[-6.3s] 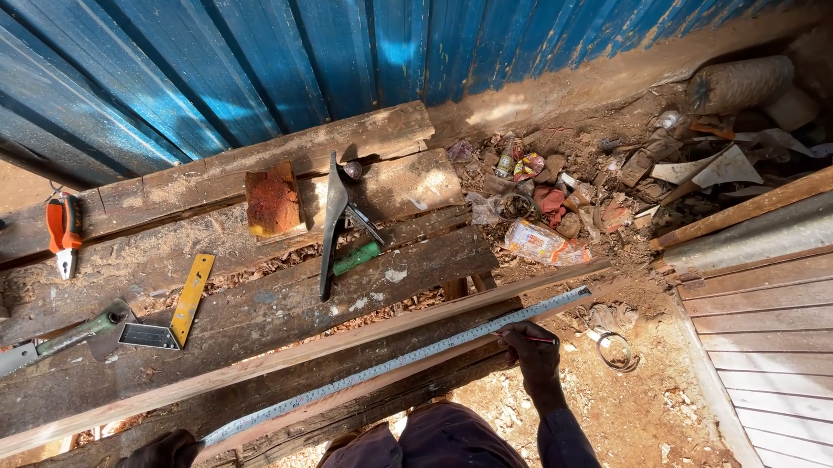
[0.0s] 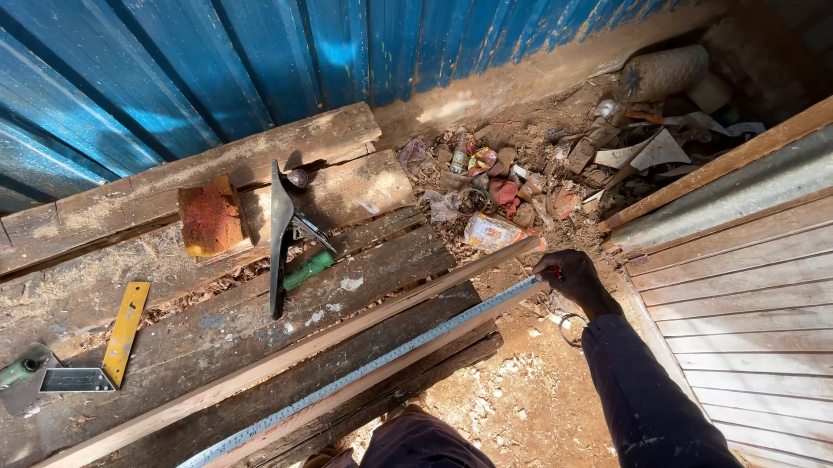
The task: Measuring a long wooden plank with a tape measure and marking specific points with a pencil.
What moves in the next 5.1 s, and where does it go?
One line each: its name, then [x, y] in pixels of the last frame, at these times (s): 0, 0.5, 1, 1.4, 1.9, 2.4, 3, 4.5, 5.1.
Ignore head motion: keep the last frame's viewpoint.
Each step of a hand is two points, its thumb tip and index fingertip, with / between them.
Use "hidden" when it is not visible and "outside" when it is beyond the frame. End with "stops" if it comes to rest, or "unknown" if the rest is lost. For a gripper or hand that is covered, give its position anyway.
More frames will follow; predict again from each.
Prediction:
tape measure: [362, 372] [353, 376] [382, 359] [422, 342] [434, 327] [445, 327] stops
red pencil: [553, 270] [558, 276] [556, 277] [556, 280] [556, 275] [559, 275] [559, 275] [564, 271] [499, 316]
right hand: [538, 274]/[532, 270] [538, 276]/[532, 269] [537, 275]/[531, 269] [540, 276]/[532, 275] [537, 273]/[531, 270] [538, 274]/[532, 271] [538, 275]/[533, 271] [538, 275]/[537, 269] [486, 305]/[470, 307]

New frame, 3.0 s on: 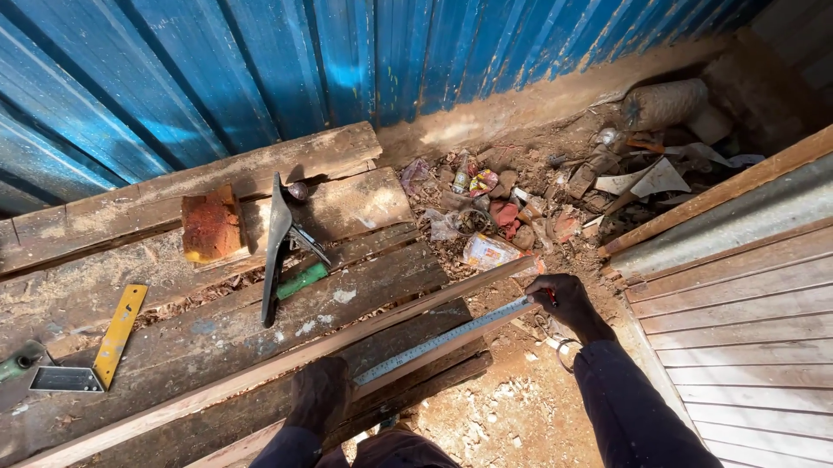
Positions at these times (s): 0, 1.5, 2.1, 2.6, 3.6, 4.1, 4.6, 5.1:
red pencil: [551, 295] [554, 292] [489, 334] [474, 341] [468, 342] [467, 340] [466, 340] [474, 339]
right hand: [530, 294]/[525, 291] [529, 294]/[528, 288] [476, 321]/[460, 324] [450, 344]/[447, 343] stops

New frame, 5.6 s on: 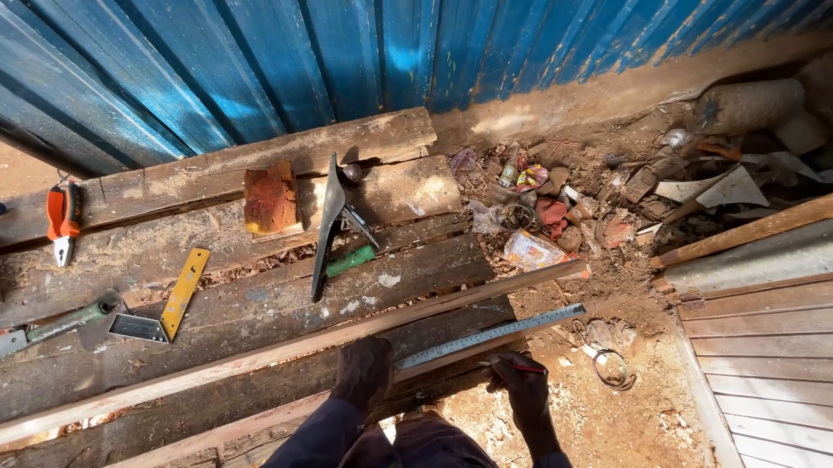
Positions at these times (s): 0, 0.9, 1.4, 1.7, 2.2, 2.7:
red pencil: [515, 367] [497, 348] stops
right hand: [497, 361]/[489, 359] [477, 348]/[475, 348] stops

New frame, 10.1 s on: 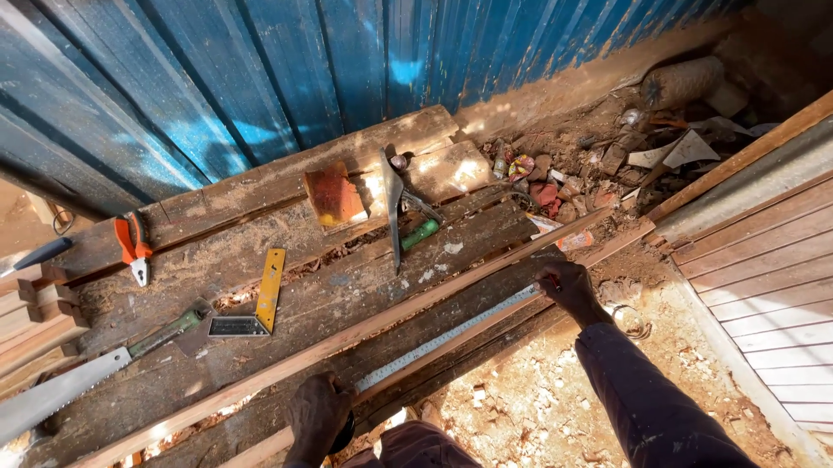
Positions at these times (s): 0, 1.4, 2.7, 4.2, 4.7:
red pencil: [552, 282] [557, 287] [563, 276] [514, 321] [496, 320]
right hand: [536, 279]/[535, 277] [540, 280]/[536, 276] [541, 281]/[539, 277] [489, 316]/[482, 321] [469, 322]/[463, 328]

